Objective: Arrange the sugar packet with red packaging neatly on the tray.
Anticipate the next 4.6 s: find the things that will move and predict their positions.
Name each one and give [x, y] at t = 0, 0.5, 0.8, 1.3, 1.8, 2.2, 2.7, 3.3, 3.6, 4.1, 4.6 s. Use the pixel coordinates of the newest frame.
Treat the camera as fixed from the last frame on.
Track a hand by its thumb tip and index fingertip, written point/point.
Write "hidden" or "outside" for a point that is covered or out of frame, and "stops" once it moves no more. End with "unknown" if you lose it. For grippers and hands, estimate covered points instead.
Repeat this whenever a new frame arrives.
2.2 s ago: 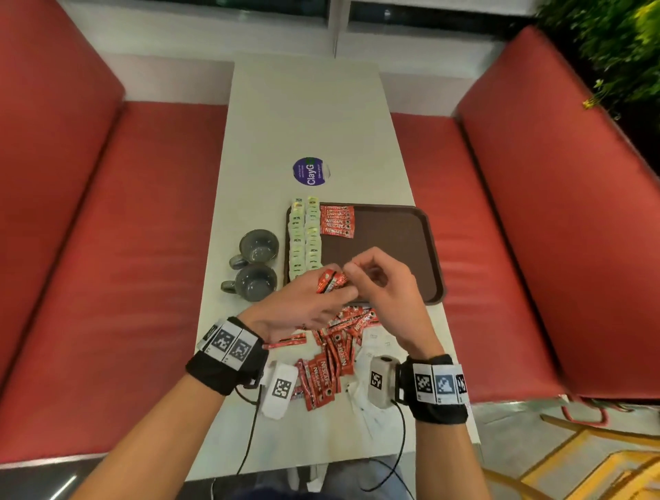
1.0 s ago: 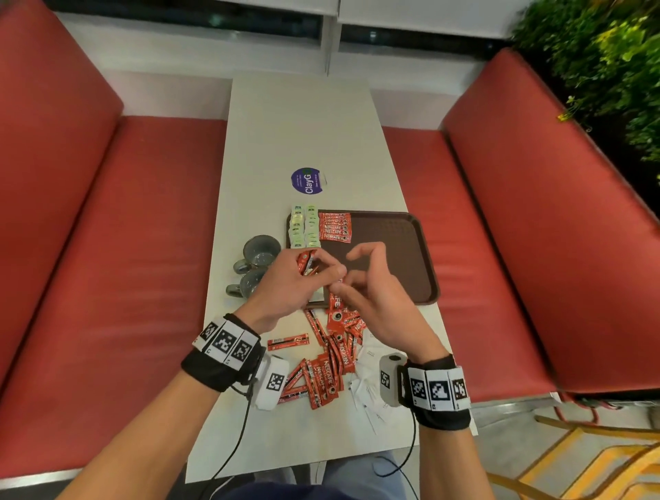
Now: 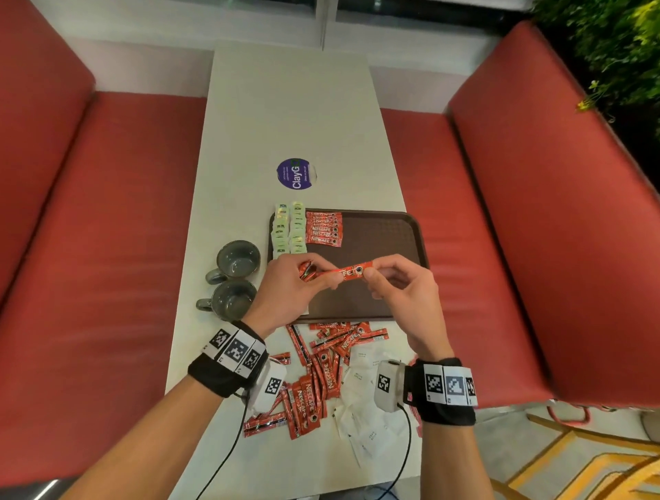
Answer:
bunch of red sachets: [307, 271] [329, 253] [346, 263] [339, 256] [337, 256] [335, 255] [320, 276] [292, 326] [273, 324] [274, 316] [285, 300]
red Nescafe sachet: [351, 272] [343, 245] [328, 246] stops
red Nescafe sachet: hidden hidden hidden hidden hidden hidden hidden [304, 319] [312, 323] [334, 319] [317, 279]
left hand: [342, 273]/[340, 276] [327, 252]/[328, 241] [332, 273]/[334, 252] [326, 261]/[326, 247] [322, 262]/[323, 249] [322, 262]/[322, 246] [339, 271]/[339, 267] [297, 306]/[310, 289] [295, 315]/[307, 315] [314, 313]/[315, 315] [326, 301]/[321, 300]
right hand: [369, 270]/[369, 269] [359, 246]/[360, 245] [346, 247]/[346, 247] [342, 241]/[343, 241] [341, 239]/[344, 239] [337, 239]/[343, 241] [360, 250]/[350, 252] [318, 336]/[322, 326] [344, 325]/[336, 323] [363, 306]/[355, 324] [332, 308]/[334, 306]

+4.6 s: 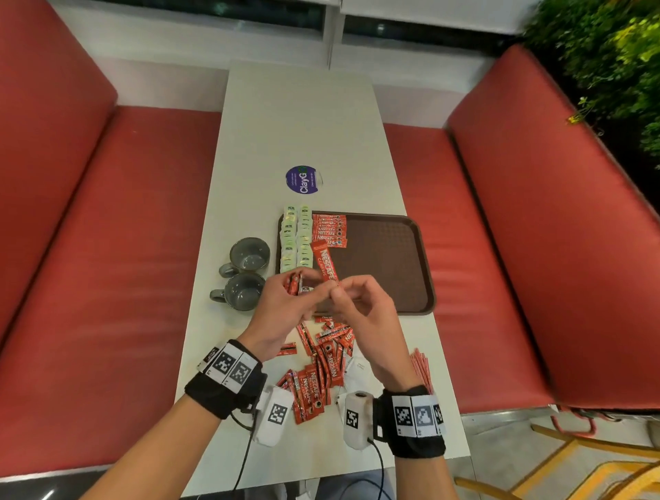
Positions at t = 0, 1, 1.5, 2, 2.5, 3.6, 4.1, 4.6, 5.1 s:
bunch of red sachets: [295, 282] [306, 253] [345, 268] [341, 264] [340, 263] [307, 341] [268, 335] [261, 322] [254, 310]
red Nescafe sachet: [325, 262] [348, 250] [332, 248] stops
red Nescafe sachet: hidden hidden hidden hidden hidden hidden [311, 333] [319, 328] [290, 304]
left hand: [332, 284]/[327, 284] [321, 241]/[323, 246] [337, 270]/[333, 251] [333, 266]/[329, 251] [332, 264]/[328, 251] [335, 327]/[342, 344] [301, 331]/[304, 335] [303, 355]/[298, 352] [305, 321]/[302, 312]
right hand: [338, 290]/[339, 289] [368, 254]/[368, 254] [348, 246]/[349, 246] [347, 241]/[347, 242] [344, 239]/[345, 231] [332, 308]/[331, 312] [315, 335]/[329, 334] [330, 309]/[346, 305] [304, 320]/[318, 311]

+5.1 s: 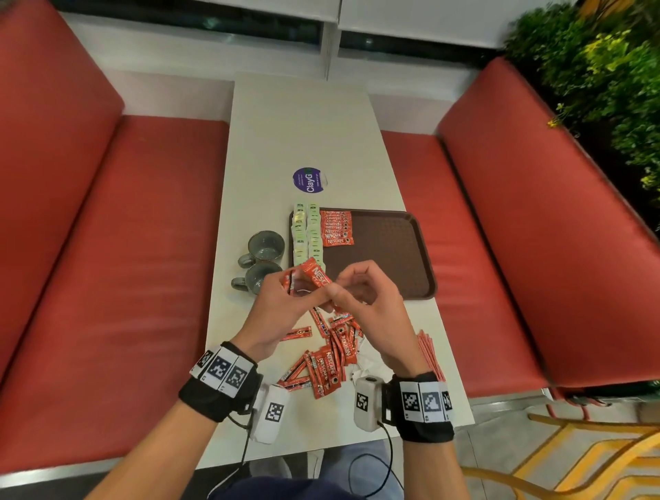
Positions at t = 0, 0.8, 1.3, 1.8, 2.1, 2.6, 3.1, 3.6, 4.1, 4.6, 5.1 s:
bunch of red sachets: [288, 280] [338, 266] [356, 261] [353, 257] [351, 254] [347, 250] hidden hidden hidden hidden hidden
red Nescafe sachet: [318, 275] [361, 246] [337, 250] stops
red Nescafe sachet: hidden hidden hidden hidden hidden hidden [343, 263] [350, 280] [347, 268] [335, 262] [347, 262]
left hand: [333, 288]/[329, 282] [341, 249]/[341, 251] [350, 260]/[344, 247] [346, 260]/[336, 248] [346, 257]/[336, 246] [346, 252]/[338, 243] [349, 285]/[358, 276] [336, 289]/[333, 299] [327, 271]/[329, 255] [356, 283]/[351, 272] [351, 260]/[348, 257]
right hand: [333, 287]/[343, 281] [380, 249]/[377, 244] [356, 246]/[355, 243] [353, 241]/[354, 237] [349, 245]/[351, 235] [353, 240]/[356, 233] [351, 261]/[347, 252] [368, 267]/[368, 275] [363, 272]/[366, 270] [354, 259]/[362, 256] [374, 261]/[372, 264]

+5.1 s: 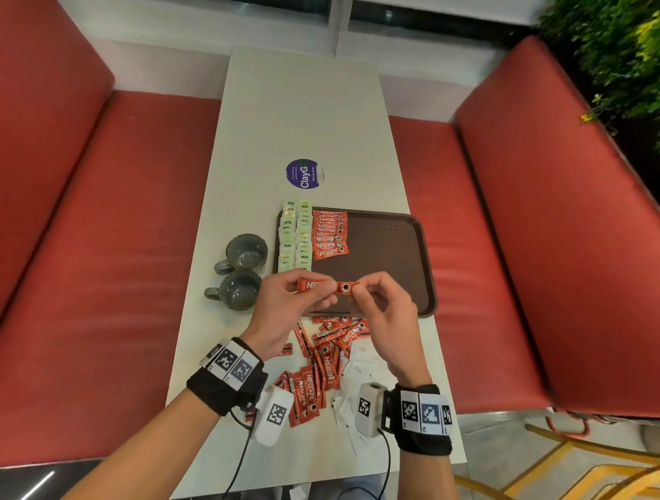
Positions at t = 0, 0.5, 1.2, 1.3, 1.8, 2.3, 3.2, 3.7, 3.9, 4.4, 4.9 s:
red Nescafe sachet: [328, 287] [350, 258] [331, 254] [331, 254] [330, 254] [330, 261] stops
bunch of red sachets: hidden hidden hidden hidden hidden [289, 393] [286, 392] [280, 394] [279, 392] [263, 392] [243, 394]
left hand: [332, 286]/[330, 280] [334, 264]/[330, 249] [341, 275]/[325, 263] [340, 275]/[324, 263] [339, 272]/[324, 261] [314, 292]/[320, 287] [259, 406]/[261, 390] [265, 424]/[254, 411] [249, 410]/[248, 385] [262, 375]/[261, 383] [262, 357]/[276, 362]
right hand: [360, 287]/[358, 291] [369, 260]/[370, 258] [348, 253]/[351, 246] [347, 254]/[352, 245] [345, 255]/[348, 249] [347, 271]/[348, 273] [301, 411]/[306, 389] [303, 408]/[302, 387] [299, 412]/[298, 397] [277, 400]/[292, 398] [275, 394]/[282, 384]

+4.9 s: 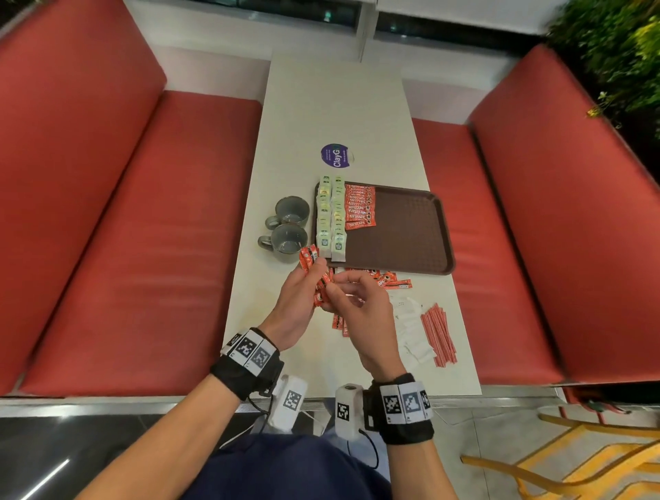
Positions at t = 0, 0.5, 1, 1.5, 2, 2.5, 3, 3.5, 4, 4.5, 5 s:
bunch of red sachets: [316, 272] [298, 258] [308, 248] [314, 235] [370, 236] [374, 234] [372, 225] [370, 221] [369, 221] [371, 204] [363, 209]
red Nescafe sachet: hidden [337, 264] [341, 260] [352, 246] [382, 227] [361, 224] [361, 219] stops
left hand: [323, 261]/[334, 265] [307, 251]/[319, 260] [338, 257]/[339, 259] [336, 235]/[337, 240] [375, 242]/[361, 245] [358, 244]/[357, 235] [358, 235]/[355, 228] [355, 233]/[354, 225] [353, 235]/[353, 225] [373, 213]/[370, 214] [373, 215]/[378, 216]
right hand: [333, 287]/[338, 282] [358, 282]/[356, 280] [360, 271]/[356, 267] [372, 257]/[371, 254] [398, 230]/[396, 228] [375, 227]/[374, 226] [373, 221]/[372, 220] [372, 223]/[377, 217] [367, 220]/[376, 217] [389, 205]/[386, 204] [395, 208]/[392, 215]

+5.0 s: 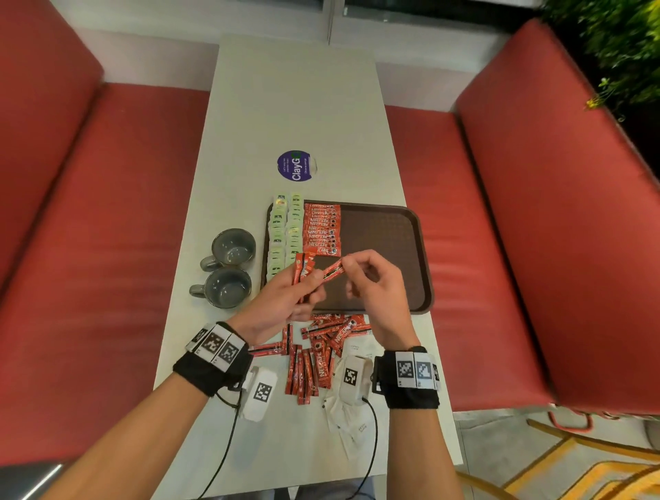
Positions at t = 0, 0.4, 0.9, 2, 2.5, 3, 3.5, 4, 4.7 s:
bunch of red sachets: [302, 270] [287, 265] [296, 265] [292, 248] [326, 271] [326, 266] [323, 262] [315, 260] [268, 296]
red Nescafe sachet: [329, 272] [329, 267] [334, 268] [325, 260] [321, 255] stops
left hand: [320, 272]/[330, 266] [305, 266]/[314, 265] [320, 271]/[317, 253] [310, 250]/[309, 253] [308, 279]/[311, 267] [305, 275]/[311, 261] [302, 272]/[309, 258] [322, 264]/[320, 258] [287, 290]/[299, 309]
right hand: [349, 260]/[345, 268] [341, 275]/[338, 268] [342, 274]/[358, 283] [337, 264]/[336, 261] [332, 258]/[332, 255] [334, 261]/[338, 254] [333, 259]/[339, 248] [335, 246]/[332, 243] [328, 271]/[324, 282]

